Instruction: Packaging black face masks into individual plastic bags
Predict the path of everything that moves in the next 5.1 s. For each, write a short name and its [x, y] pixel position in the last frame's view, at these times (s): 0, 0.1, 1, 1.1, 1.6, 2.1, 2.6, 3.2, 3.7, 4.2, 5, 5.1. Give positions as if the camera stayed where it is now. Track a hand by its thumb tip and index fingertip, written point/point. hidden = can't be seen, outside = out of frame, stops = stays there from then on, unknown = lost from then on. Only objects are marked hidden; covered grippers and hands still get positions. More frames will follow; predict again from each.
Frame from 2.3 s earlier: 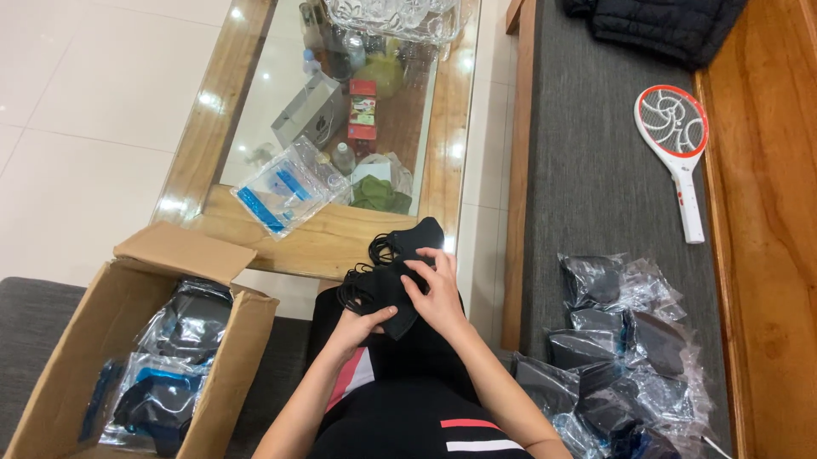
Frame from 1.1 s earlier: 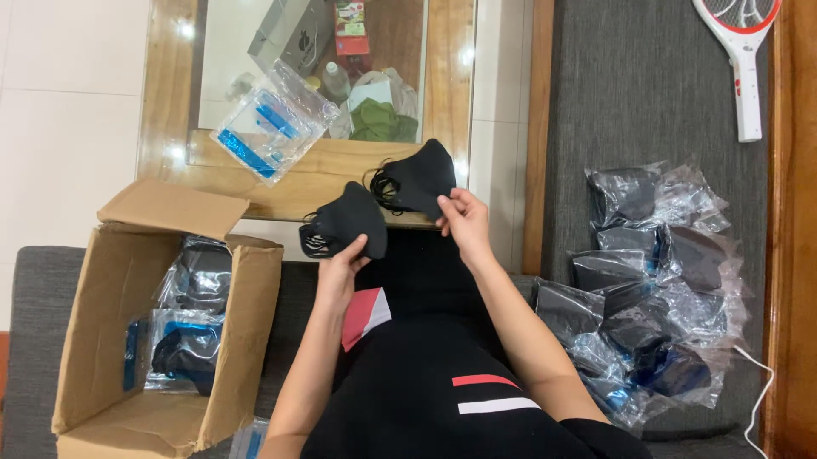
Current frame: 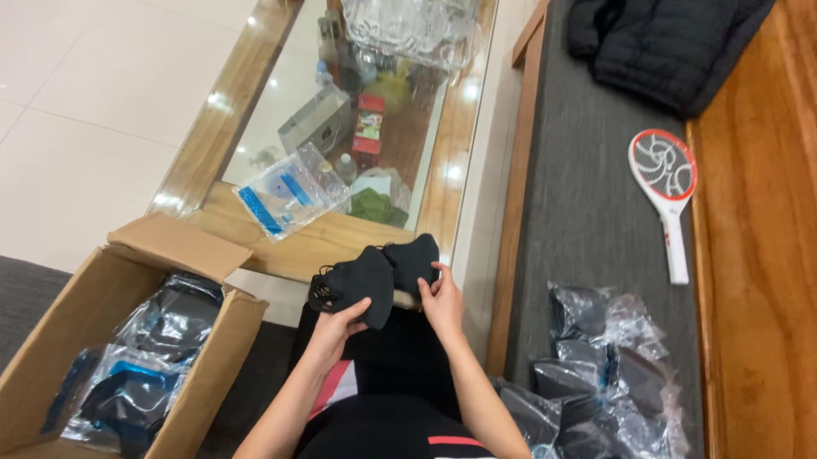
stack of black face masks: [357, 286] [360, 287] [370, 303] [369, 305] [350, 298] [351, 300] [333, 281] [344, 282] [362, 288] [372, 302] [352, 298] [346, 296]
black face mask: hidden hidden [383, 298] [383, 298] [376, 283] [381, 283] [424, 257] stops
black face mask: hidden hidden hidden hidden hidden hidden hidden hidden hidden [388, 297] [377, 283] [376, 281]
left hand: [374, 298]/[356, 287] [376, 297]/[359, 289] [387, 318]/[375, 302] [386, 319]/[376, 303] [377, 304]/[365, 295] [384, 309]/[370, 299] [356, 293]/[334, 285] [365, 296]/[343, 285] [383, 299]/[368, 287] [383, 317]/[379, 301] [375, 310]/[371, 296] [372, 308]/[365, 297]
right hand: [422, 281]/[433, 267] [429, 275]/[429, 267] [401, 284]/[399, 270] [402, 282]/[399, 277] [387, 303]/[387, 299] [396, 302]/[394, 297] [432, 283]/[432, 280] [425, 286]/[434, 272] [402, 285]/[410, 263] [402, 290]/[408, 261] [386, 306]/[390, 297] [383, 310]/[383, 303]

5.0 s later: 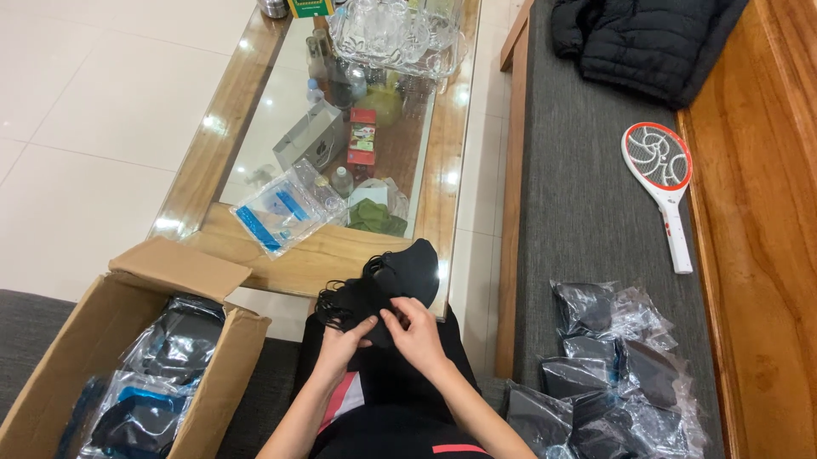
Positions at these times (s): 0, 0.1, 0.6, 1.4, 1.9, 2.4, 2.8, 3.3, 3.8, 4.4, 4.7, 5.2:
stack of black face masks: [350, 307] [344, 306] [348, 305] [335, 295] [345, 296] [367, 306] [374, 315] [380, 322] [376, 324] [349, 303] [349, 306] [323, 291]
black face mask: [371, 291] [370, 288] [371, 289] [418, 262] [417, 266] [422, 260] [422, 260] [422, 260] [422, 260] [422, 260] [422, 260] hidden
black face mask: hidden hidden hidden hidden hidden [380, 298] [386, 307] [393, 312] [389, 314] [378, 281] [375, 291] [417, 263]
left hand: [374, 318]/[369, 304] [371, 316]/[364, 306] [383, 315]/[366, 304] [357, 306]/[334, 311] [365, 309]/[346, 300] [390, 318]/[374, 304] [387, 327]/[381, 310] [393, 335]/[389, 316] [393, 333]/[389, 318] [384, 307]/[371, 303] [386, 317]/[370, 308] [349, 298]/[317, 312]
right hand: [383, 313]/[387, 304] [381, 317]/[381, 310] [392, 308]/[392, 299] [430, 289]/[432, 284] [428, 288]/[441, 280] [398, 307]/[406, 275] [401, 300]/[408, 269] [409, 295]/[405, 284] [401, 297]/[399, 294] [388, 313]/[383, 310] [397, 309]/[395, 300] [430, 290]/[431, 288]

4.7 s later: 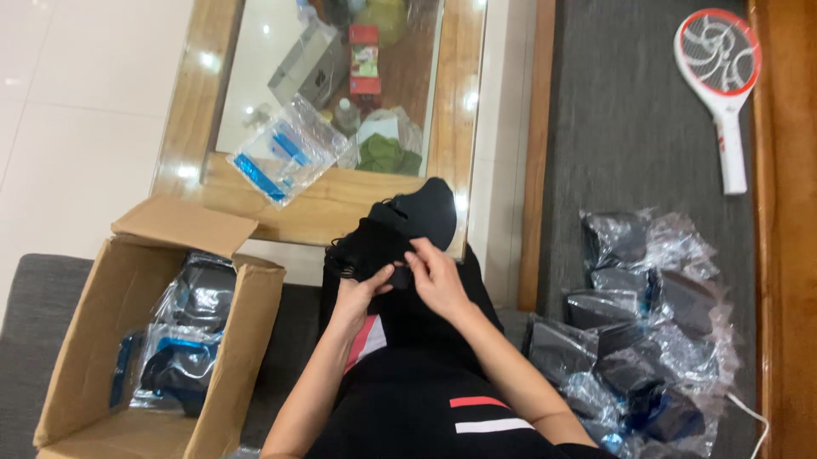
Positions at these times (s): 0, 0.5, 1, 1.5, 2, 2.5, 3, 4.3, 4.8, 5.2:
stack of black face masks: [359, 254] [330, 240] [346, 238] [372, 242] [389, 262] [386, 265] [357, 252] [354, 247] [362, 245] [382, 258]
black face mask: [378, 242] [425, 206] [425, 210] [421, 208] [421, 208] [421, 208] [421, 208] hidden hidden hidden
black face mask: hidden hidden hidden hidden [390, 261] [390, 258] [370, 242] [425, 207] stops
left hand: [397, 263]/[382, 254] [357, 247]/[328, 260] [370, 251]/[355, 248] [389, 259]/[381, 245] [404, 278]/[398, 263] [406, 277]/[397, 267] [393, 258]/[378, 252] [373, 255]/[356, 247] [380, 251]/[365, 242] [404, 256]/[398, 250]
right hand: [409, 255]/[405, 245] [445, 231]/[445, 228] [445, 230]/[455, 223] [414, 237]/[420, 216] [415, 241]/[416, 216] [413, 242]/[413, 241] [397, 264]/[396, 259] [446, 232]/[457, 220] [437, 236]/[446, 217] [407, 248]/[410, 217]

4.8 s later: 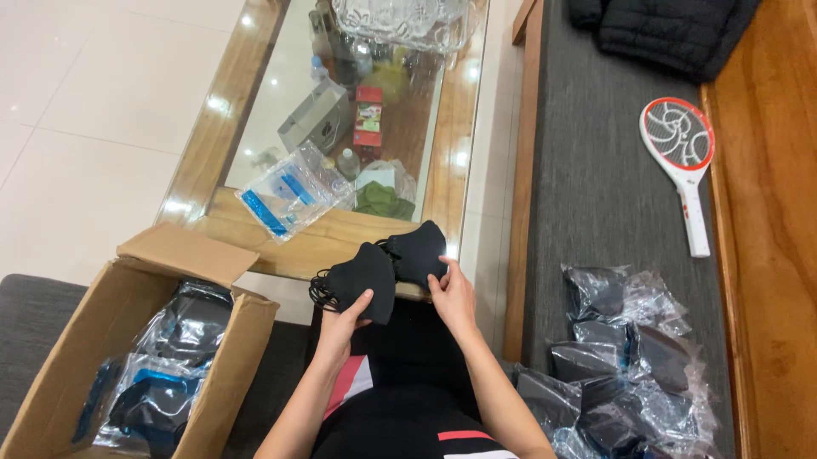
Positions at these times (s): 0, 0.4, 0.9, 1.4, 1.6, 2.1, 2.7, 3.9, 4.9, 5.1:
stack of black face masks: [359, 282] [378, 295] [384, 308] [364, 295] [353, 289] [355, 296] [338, 282] [373, 283] [379, 305] [377, 304]
black face mask: hidden [389, 287] [395, 299] [380, 285] [379, 273] [378, 277] [421, 249] stops
left hand: [376, 288]/[361, 279] [400, 294]/[393, 288] [403, 316]/[397, 310] [393, 299]/[384, 300] [385, 292]/[379, 292] [389, 304]/[377, 295] [359, 296]/[341, 284] [390, 296]/[381, 285] [396, 319]/[392, 309] [395, 315]/[389, 305]
right hand: [430, 278]/[439, 261] [402, 287]/[406, 258] [411, 281]/[411, 272] [398, 292]/[399, 288] [390, 300]/[389, 292] [398, 293]/[395, 286] [435, 271]/[444, 260] [404, 281]/[414, 259] [407, 281]/[408, 276] [407, 280]/[408, 276]

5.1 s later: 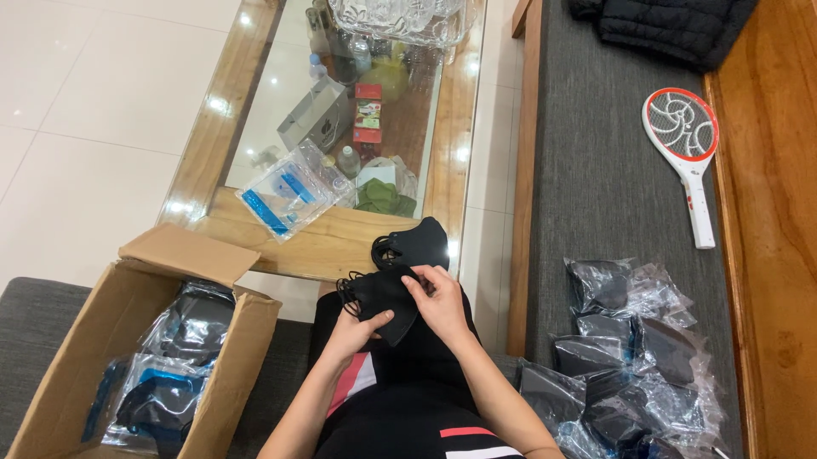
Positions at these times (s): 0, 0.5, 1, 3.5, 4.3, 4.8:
stack of black face masks: [378, 302] [355, 284] [353, 287] [368, 279] [375, 293] [354, 283]
black face mask: [387, 292] [377, 271] [376, 272] [422, 243] stops
left hand: [396, 312]/[390, 303] [384, 294]/[373, 286] [378, 298]/[363, 292] [380, 293]/[374, 283] [403, 301]/[395, 298] [386, 287]/[378, 285]
right hand: [407, 278]/[408, 274] [389, 297]/[389, 290] [404, 286]/[405, 278] unknown

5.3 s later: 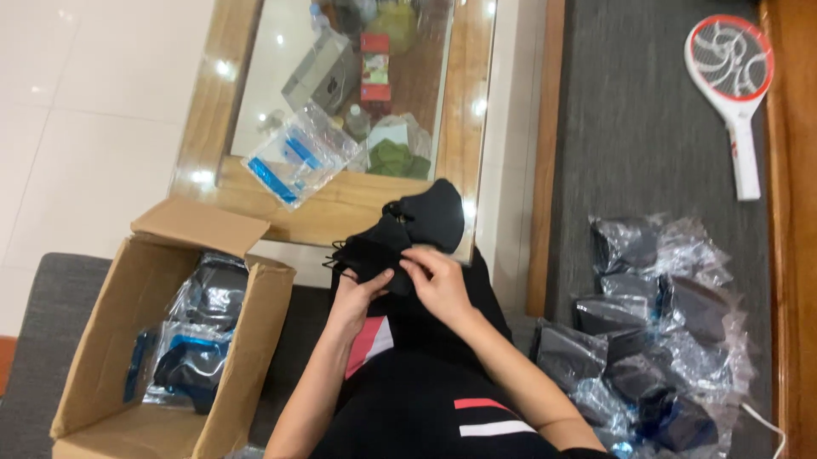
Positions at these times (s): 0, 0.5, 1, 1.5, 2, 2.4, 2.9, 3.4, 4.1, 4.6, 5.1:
stack of black face masks: [365, 258] [339, 249] [352, 248] [361, 247] [370, 247] [379, 248] [397, 262] [400, 270] [391, 269] [372, 257] [369, 254]
black face mask: [383, 241] [429, 209] stops
black face mask: hidden hidden hidden hidden hidden hidden hidden hidden [398, 259] [390, 241] [382, 237]
left hand: [398, 271]/[385, 264] [356, 260]/[347, 257] [371, 262]/[356, 254] [377, 260]/[366, 251] [383, 260]/[373, 250] [393, 260]/[387, 253] [411, 274]/[406, 265] [418, 281]/[414, 272] [412, 277]/[407, 270] [404, 269]/[394, 261] [394, 269]/[381, 257]
right hand: [405, 262]/[402, 253] [445, 233]/[445, 227] [452, 231]/[460, 219] [450, 233]/[457, 213] [450, 232]/[454, 214] [422, 239]/[430, 218] [422, 250]/[425, 224] [422, 247]/[421, 225] [413, 254]/[413, 243] [406, 263]/[405, 256] [419, 246]/[419, 240]

